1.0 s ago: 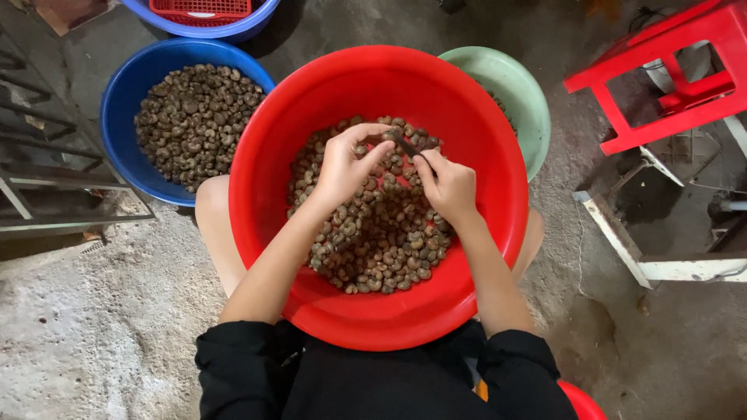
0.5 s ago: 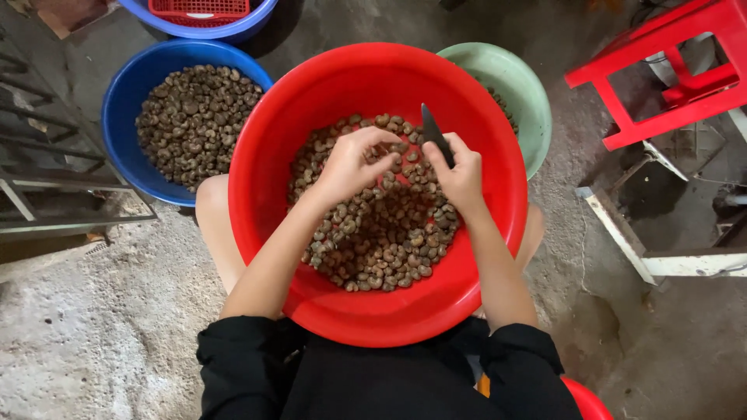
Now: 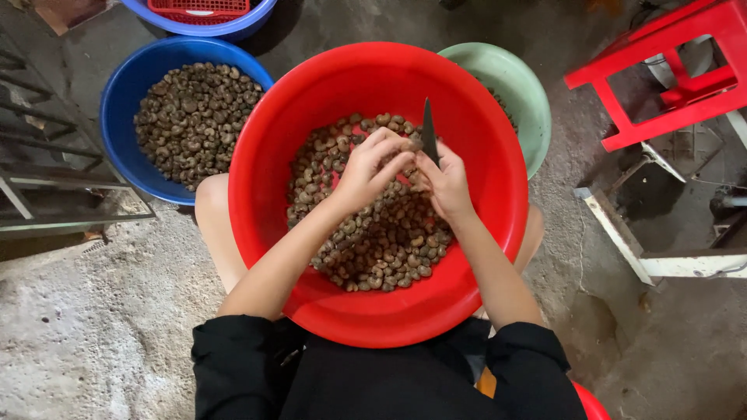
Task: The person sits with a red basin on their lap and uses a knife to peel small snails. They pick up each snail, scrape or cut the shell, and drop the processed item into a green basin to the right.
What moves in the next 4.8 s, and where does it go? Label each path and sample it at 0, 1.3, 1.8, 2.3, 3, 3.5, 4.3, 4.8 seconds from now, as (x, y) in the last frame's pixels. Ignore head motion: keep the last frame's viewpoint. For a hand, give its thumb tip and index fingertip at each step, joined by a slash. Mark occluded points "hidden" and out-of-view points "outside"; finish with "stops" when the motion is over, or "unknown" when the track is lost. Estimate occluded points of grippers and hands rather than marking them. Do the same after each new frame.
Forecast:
dark-bladed knife: (428, 135) (516, 119) (523, 114) (437, 141) (427, 134) (429, 134) (423, 127) (428, 133)
small brown snail: hidden hidden hidden (412, 157) (390, 130) (397, 148) (409, 144) (406, 152)
left hand: (407, 153)/(413, 147) (391, 165)/(381, 159) (393, 208)/(397, 203) (420, 166)/(411, 176) (390, 139)/(380, 133) (398, 158)/(391, 150) (413, 153)/(413, 131) (408, 163)/(404, 149)
right hand: (417, 153)/(413, 149) (500, 118)/(500, 113) (509, 114)/(520, 108) (421, 157)/(424, 145) (440, 141)/(442, 152) (430, 141)/(425, 154) (424, 146)/(413, 141) (414, 150)/(416, 142)

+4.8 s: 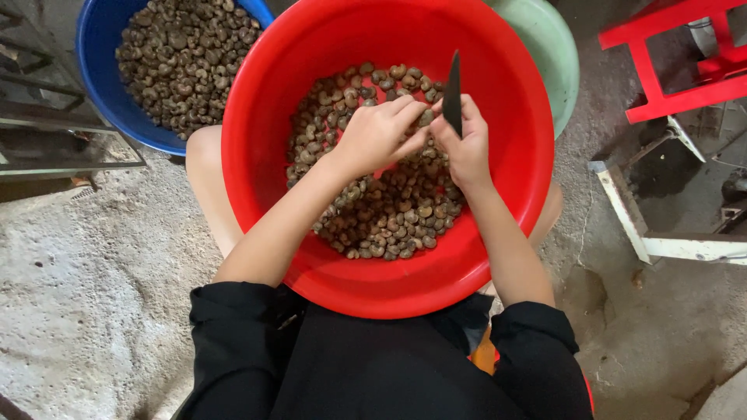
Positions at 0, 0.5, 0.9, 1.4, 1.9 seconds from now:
dark-bladed knife: (453, 96) (459, 84) (440, 111) (470, 90) (526, 86)
small brown snail: (426, 117) (429, 102) (415, 100) (427, 111) hidden
left hand: (428, 130)/(425, 114) (426, 116)/(424, 105) (413, 113)/(409, 105) (423, 121)/(411, 119) (445, 132)/(435, 130)
right hand: (435, 115)/(437, 105) (458, 100)/(446, 108) (445, 119)/(453, 136) (464, 101)/(462, 119) (501, 84)/(508, 90)

